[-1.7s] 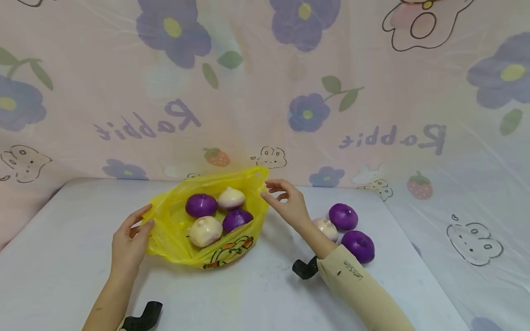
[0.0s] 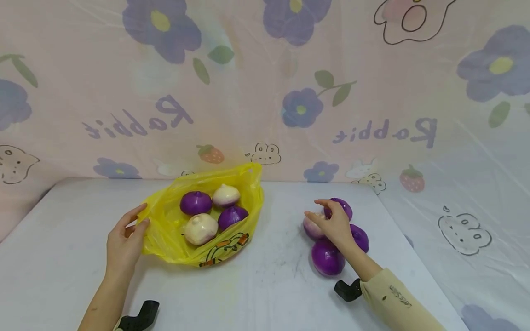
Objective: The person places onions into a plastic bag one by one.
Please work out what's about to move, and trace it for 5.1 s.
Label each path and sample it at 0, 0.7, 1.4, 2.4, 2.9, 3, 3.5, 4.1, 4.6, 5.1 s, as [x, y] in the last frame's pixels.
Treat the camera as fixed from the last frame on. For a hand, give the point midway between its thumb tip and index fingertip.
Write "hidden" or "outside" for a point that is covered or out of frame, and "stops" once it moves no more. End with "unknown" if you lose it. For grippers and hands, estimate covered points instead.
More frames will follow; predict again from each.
pale pinkish-white onion: [314, 226] [315, 224] [311, 220] [289, 203] [274, 197] [271, 196] [254, 193] [228, 195] [205, 197] [191, 200]
right hand: [314, 208] [316, 218] [311, 215] [288, 198] [272, 193] [269, 192] [253, 189] [225, 191] [200, 194] [185, 197]

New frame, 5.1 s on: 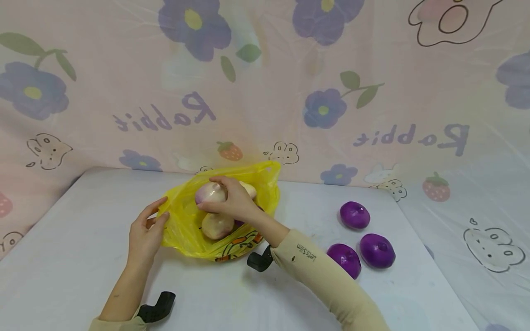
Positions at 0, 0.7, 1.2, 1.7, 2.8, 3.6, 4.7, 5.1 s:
pale pinkish-white onion: [211, 196] [197, 198] [192, 201] [189, 207] stops
right hand: [205, 192] [193, 195] [187, 197] [188, 201] [202, 203] [218, 198] [254, 198] [270, 201]

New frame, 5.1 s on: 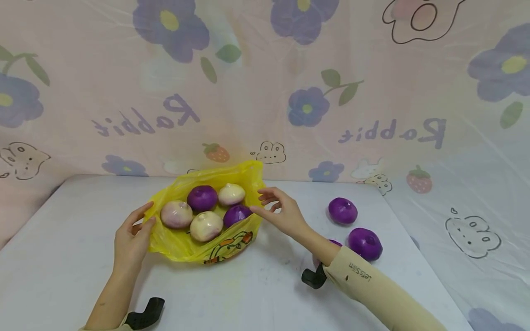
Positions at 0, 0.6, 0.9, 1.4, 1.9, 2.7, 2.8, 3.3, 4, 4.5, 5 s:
large purple onion: [333, 246] [333, 246] [333, 246] [333, 246] [333, 246] [333, 255] [333, 255] [332, 254] [327, 237] [320, 229] [301, 223]
right hand: [257, 201] [277, 203] [287, 205] [306, 210] [319, 221] [325, 244] [325, 247] [323, 250] [318, 232] [310, 224] [291, 218]

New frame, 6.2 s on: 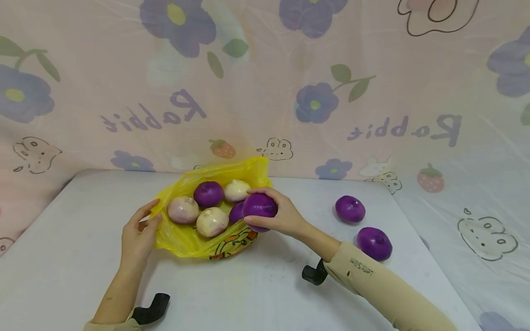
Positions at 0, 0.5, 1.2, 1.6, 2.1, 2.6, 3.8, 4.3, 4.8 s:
large purple onion: [260, 211] [239, 209] [217, 212] [201, 215] [189, 223] [186, 231] stops
right hand: [249, 206] [227, 201] [205, 207] [192, 211] [182, 218] [180, 230] [196, 219] [213, 208] [230, 198]

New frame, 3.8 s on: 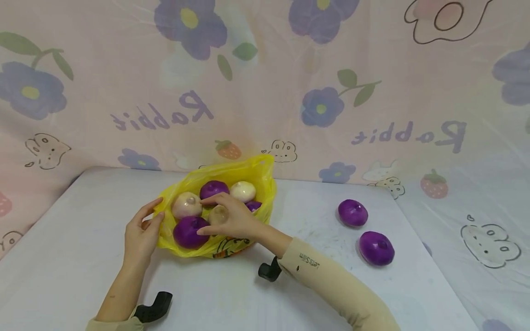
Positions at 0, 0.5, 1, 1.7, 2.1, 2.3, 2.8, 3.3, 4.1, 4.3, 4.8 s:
right hand: [201, 218] [218, 208] [235, 198] [267, 191] [277, 190] [283, 190] [300, 190] [311, 192] [331, 193] [336, 194] [346, 194]

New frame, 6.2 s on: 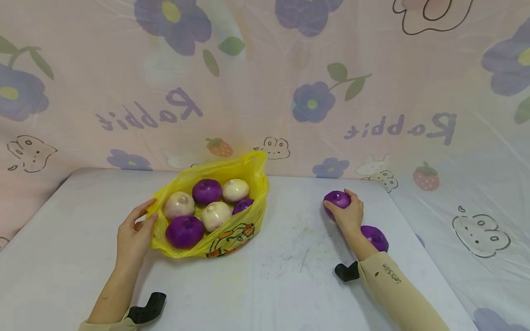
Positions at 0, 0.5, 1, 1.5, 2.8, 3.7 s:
purple onion: [337, 202] [332, 195] [319, 190] [308, 188] [262, 184] [230, 185]
right hand: [340, 198] [334, 189] [320, 184] [309, 181] [261, 177] [227, 179]

